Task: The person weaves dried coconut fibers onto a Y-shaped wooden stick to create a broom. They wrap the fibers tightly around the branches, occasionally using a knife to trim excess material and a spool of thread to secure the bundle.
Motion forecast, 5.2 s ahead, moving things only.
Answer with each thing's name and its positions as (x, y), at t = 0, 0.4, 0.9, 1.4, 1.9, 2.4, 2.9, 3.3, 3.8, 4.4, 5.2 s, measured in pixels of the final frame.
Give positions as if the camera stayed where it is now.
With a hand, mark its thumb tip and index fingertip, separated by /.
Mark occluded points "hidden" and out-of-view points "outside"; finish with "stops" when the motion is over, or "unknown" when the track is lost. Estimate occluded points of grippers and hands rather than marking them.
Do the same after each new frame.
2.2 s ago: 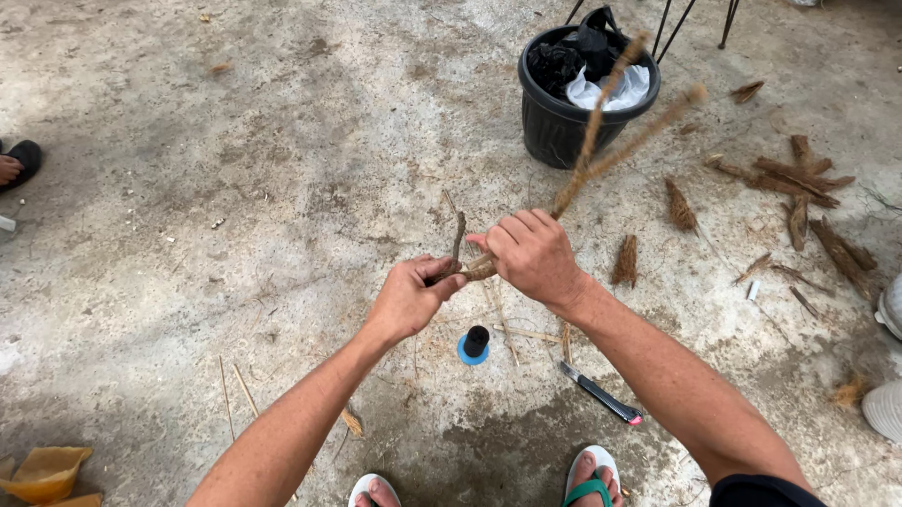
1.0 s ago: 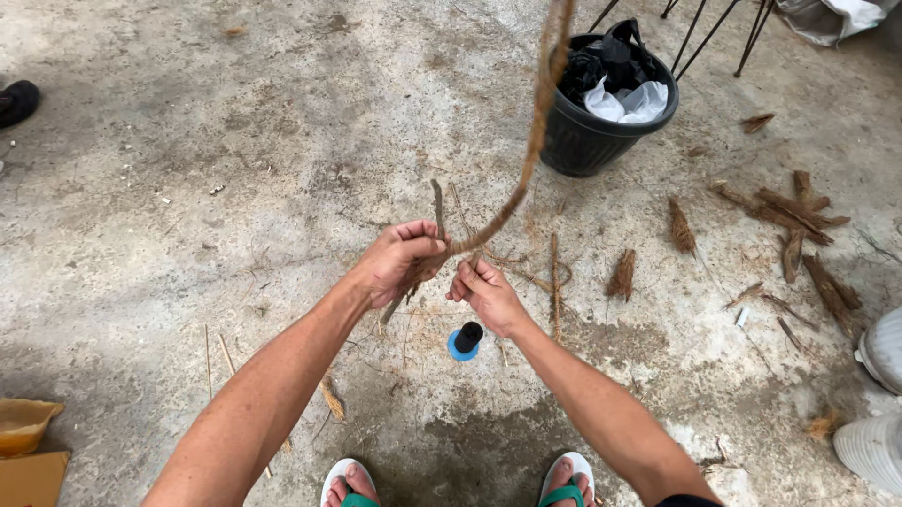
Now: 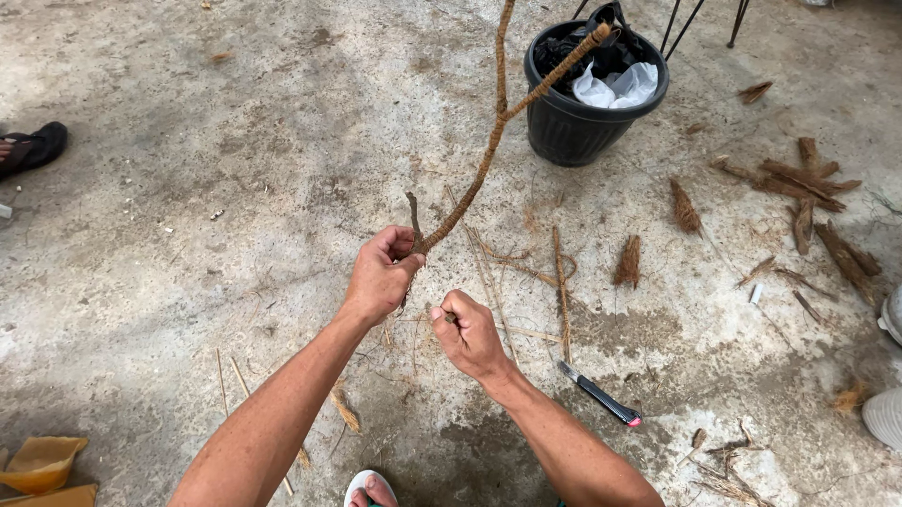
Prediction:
Y-shaped stick wrapped in coconut fiber: (478, 180) (463, 175) (523, 187) (501, 173) (518, 228) (469, 318) (498, 321) (497, 257) (474, 220) (434, 308) (436, 411)
small stick spool of black thread: (451, 317) (471, 306) (486, 268) (484, 283) (493, 254) (455, 262) (477, 240) (456, 267) (434, 297) hidden hidden
left hand: (424, 257)/(420, 240) (425, 253)/(419, 234) (460, 281)/(464, 256) (445, 262)/(448, 240) (419, 265)/(433, 257) (411, 282)/(417, 280) (415, 281)/(421, 285) (426, 284)/(424, 279) (420, 273)/(420, 256) (397, 299)/(408, 303) (382, 345)/(403, 340)
right hand: (433, 312)/(450, 327) (445, 306)/(465, 321) (478, 267)/(473, 266) (458, 280)/(474, 300) (473, 270)/(487, 271) (450, 275)/(460, 269) (449, 255)/(475, 260) (447, 275)/(453, 271) (427, 304)/(436, 312) (457, 332)/(463, 322) (468, 357)/(459, 350)

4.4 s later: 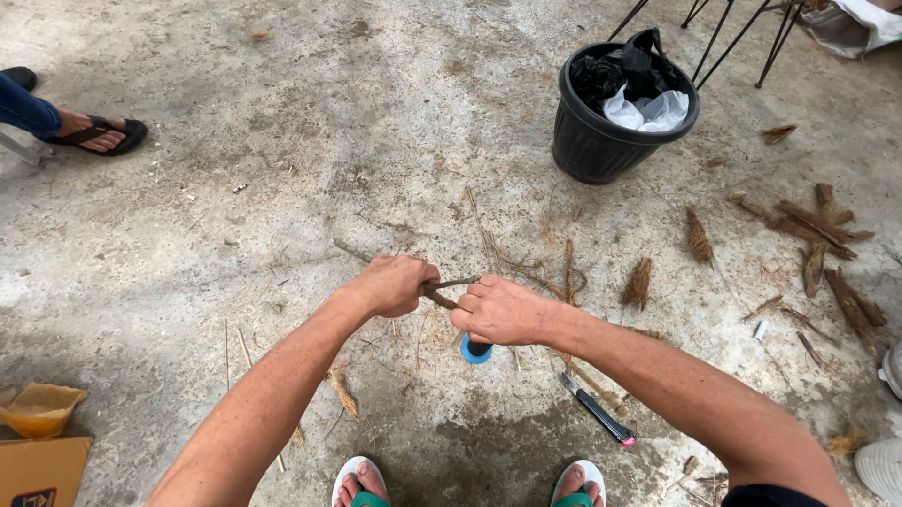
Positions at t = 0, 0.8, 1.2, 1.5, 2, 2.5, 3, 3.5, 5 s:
Y-shaped stick wrapped in coconut fiber: (448, 303) (440, 403) (488, 377) (530, 204) (508, 214) (450, 295) (466, 395) (550, 325) (548, 216)
small stick spool of black thread: hidden hidden (479, 320) (481, 269) (464, 308) (464, 335) (465, 363) (477, 296) hidden
left hand: (412, 290)/(423, 295) (393, 334)/(413, 332) (423, 335)/(440, 334) (455, 259)/(463, 244) (437, 257)/(435, 240) (424, 291)/(435, 298) (407, 347)/(421, 346) (436, 331)/(455, 327) (477, 304)/(491, 274)
right hand: (469, 328)/(475, 319) (478, 353)/(470, 346) (479, 315)/(474, 314) (474, 276)/(471, 281) (444, 307)/(444, 303) (470, 304)/(465, 302) (468, 351)/(465, 348) (469, 317)/(464, 311) (471, 267)/(464, 262)

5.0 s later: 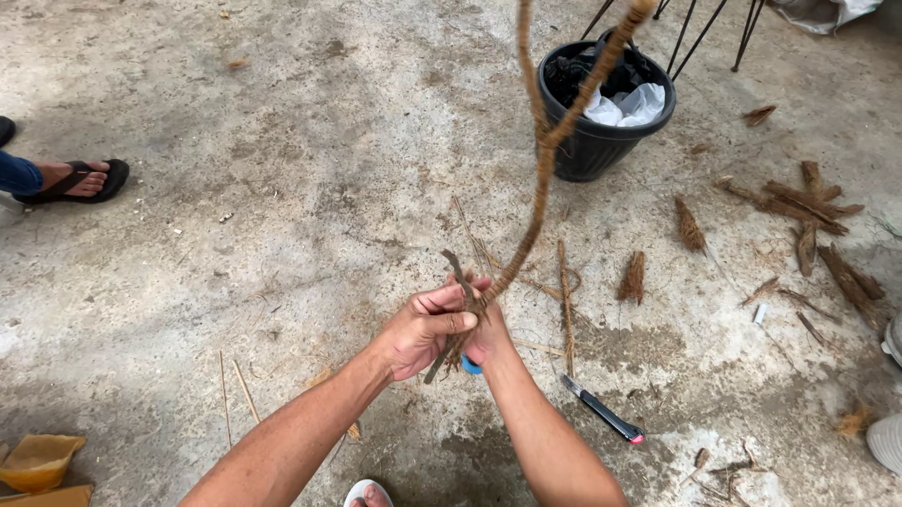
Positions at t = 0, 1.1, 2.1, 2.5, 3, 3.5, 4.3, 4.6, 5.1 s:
Y-shaped stick wrapped in coconut fiber: (534, 225) (529, 256) (482, 207) (542, 244) (554, 263) (558, 263) (566, 267) (564, 265) (542, 240)
small stick spool of black thread: hidden (509, 295) (497, 296) (505, 288) (497, 283) (495, 272) (496, 269) (493, 269) (489, 271)
left hand: (470, 320)/(482, 287) (454, 316)/(462, 300) (439, 292)/(431, 283) (457, 321)/(457, 312) (460, 329)/(462, 319) (457, 318)/(474, 308) (449, 315)/(460, 312) (450, 318)/(458, 315) (459, 318)/(463, 312)
right hand: (463, 281)/(456, 276) (520, 293)/(518, 289) (504, 292)/(501, 292) (504, 285)/(502, 279) (497, 279)/(493, 270) (497, 265)/(491, 258) (492, 264)/(495, 246) (489, 268)/(490, 243) (489, 289)/(492, 244)

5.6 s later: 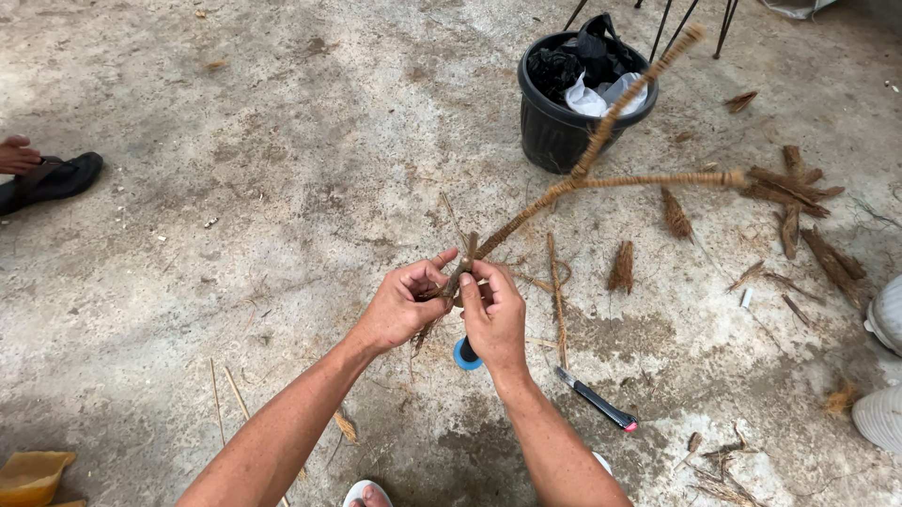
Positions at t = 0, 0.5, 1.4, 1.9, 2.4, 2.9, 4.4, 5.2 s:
Y-shaped stick wrapped in coconut fiber: (519, 220) (498, 205) (472, 184) (465, 176) (476, 183) (485, 182) (491, 186) (504, 196)
small stick spool of black thread: (469, 265) (453, 278) (444, 290) (451, 296) (473, 307) (477, 302) (501, 273) (483, 269)
left hand: (447, 302)/(448, 294) (438, 289)/(429, 276) (424, 279)/(408, 267) (419, 270)/(404, 255) (426, 257)/(416, 251) (434, 258)/(427, 250) (438, 262)/(427, 255) (445, 270)/(437, 263)
right hand: (465, 278)/(465, 266) (449, 302)/(456, 262) (439, 310)/(444, 288) (447, 309)/(447, 284) (448, 296)/(452, 283) (448, 284)/(452, 267) (507, 269)/(503, 267) (493, 262)/(486, 242)

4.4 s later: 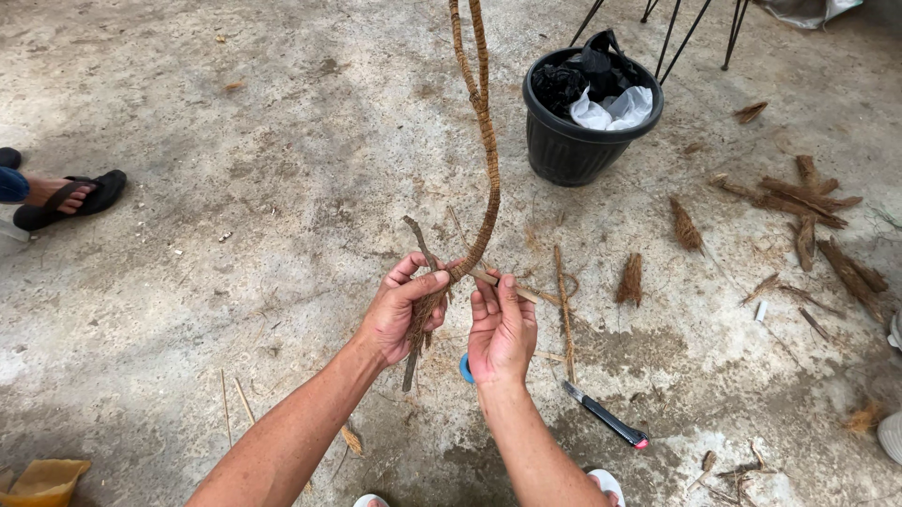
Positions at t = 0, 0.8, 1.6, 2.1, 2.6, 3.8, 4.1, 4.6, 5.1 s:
Y-shaped stick wrapped in coconut fiber: (493, 200) (506, 210) (498, 209) (497, 207) (492, 206) (493, 201) (488, 198) (480, 188) (432, 171)
small stick spool of black thread: (505, 286) (487, 282) (515, 283) (518, 284) (527, 295) (475, 297) (460, 299) (457, 297) (455, 329)
left hand: (441, 275)/(431, 268) (448, 283)/(440, 276) (437, 277)/(440, 275) (435, 276)/(441, 272) (428, 274)/(439, 273) (437, 272)/(450, 262) (437, 268)/(451, 259) (432, 261)/(441, 256) (404, 238)/(405, 237)
right hand: (510, 281)/(507, 279) (496, 274)/(490, 255) (525, 283)/(518, 274) (526, 283)/(522, 274) (532, 299)/(529, 283) (471, 305)/(474, 283) (455, 310)/(457, 299) (457, 307)/(467, 285) (443, 329)/(450, 318)

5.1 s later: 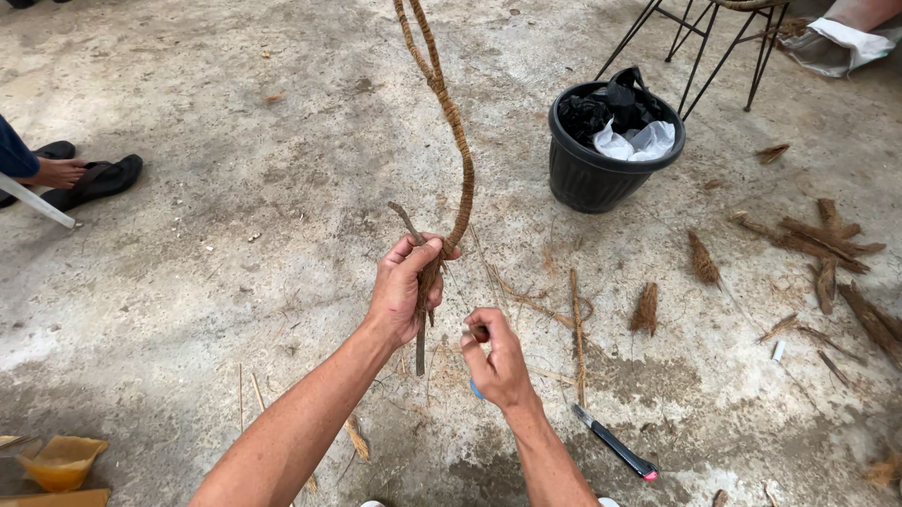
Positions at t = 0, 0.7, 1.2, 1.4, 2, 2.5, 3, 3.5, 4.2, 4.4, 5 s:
Y-shaped stick wrapped in coconut fiber: (467, 183) (498, 224) (499, 244) (455, 257) (396, 341) (404, 337) (404, 325) (414, 314) (423, 314) stops
small stick spool of black thread: (476, 332) (481, 334) (483, 334) (484, 334) (455, 410) (459, 417) stops
black utility knife with pink end: (616, 444) (616, 444) (616, 444) (616, 444) (616, 444) (603, 433) (520, 396) (461, 400) (473, 369) (473, 369) (435, 380)
left hand: (435, 243)/(435, 242) (462, 286)/(456, 285) (477, 293)/(473, 293) (450, 309)/(445, 313) (401, 387)/(397, 388) (403, 374)/(401, 371) (406, 372)/(405, 367) (411, 368)/(411, 363) (423, 369)/(427, 370) (425, 369)/(428, 369) (417, 365)/(419, 360)
right hand: (463, 334)/(470, 324) (464, 305)/(464, 324) (474, 323)/(479, 351) (471, 339)/(468, 331) (453, 423)/(458, 404) (600, 446)/(611, 423) (524, 408)/(528, 384) (437, 403)/(439, 377) (443, 382)/(448, 355) (442, 378)/(443, 356) (437, 384)/(435, 375)

